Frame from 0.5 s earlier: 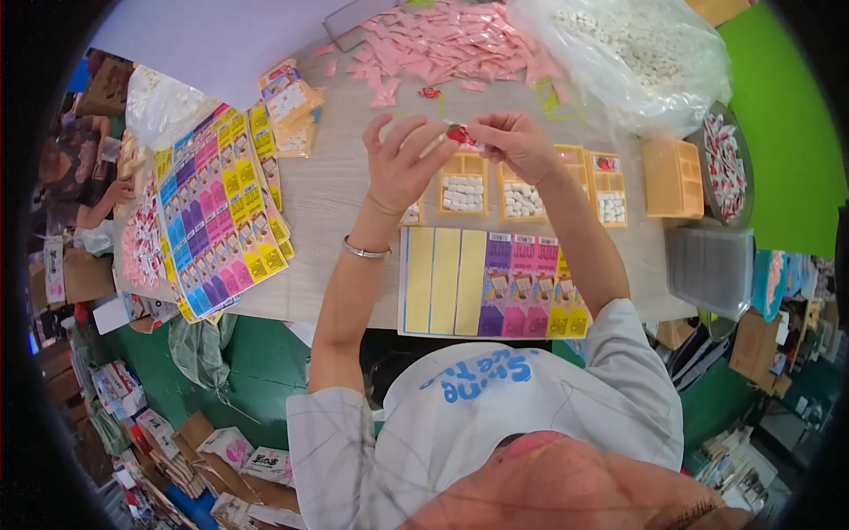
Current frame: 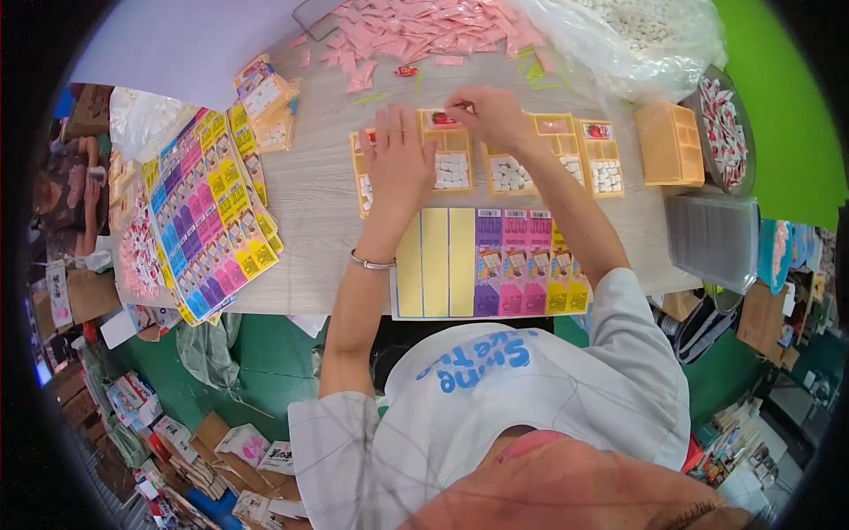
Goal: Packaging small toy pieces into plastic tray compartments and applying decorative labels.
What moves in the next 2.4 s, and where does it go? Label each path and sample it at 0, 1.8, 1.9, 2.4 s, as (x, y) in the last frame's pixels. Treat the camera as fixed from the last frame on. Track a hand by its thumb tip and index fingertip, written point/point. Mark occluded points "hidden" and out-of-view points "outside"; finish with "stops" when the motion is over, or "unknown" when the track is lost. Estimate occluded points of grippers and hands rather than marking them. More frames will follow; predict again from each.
bunch of red and white sachets: hidden (570, 14) (491, 43) (484, 59)
left hand: (433, 145)/(412, 109) (456, 104)/(437, 71) (451, 103)/(433, 73) (451, 72)/(430, 58)
right hand: (450, 109)/(450, 104) (625, 3)/outside (487, 23)/(487, 16) (531, 55)/(528, 38)

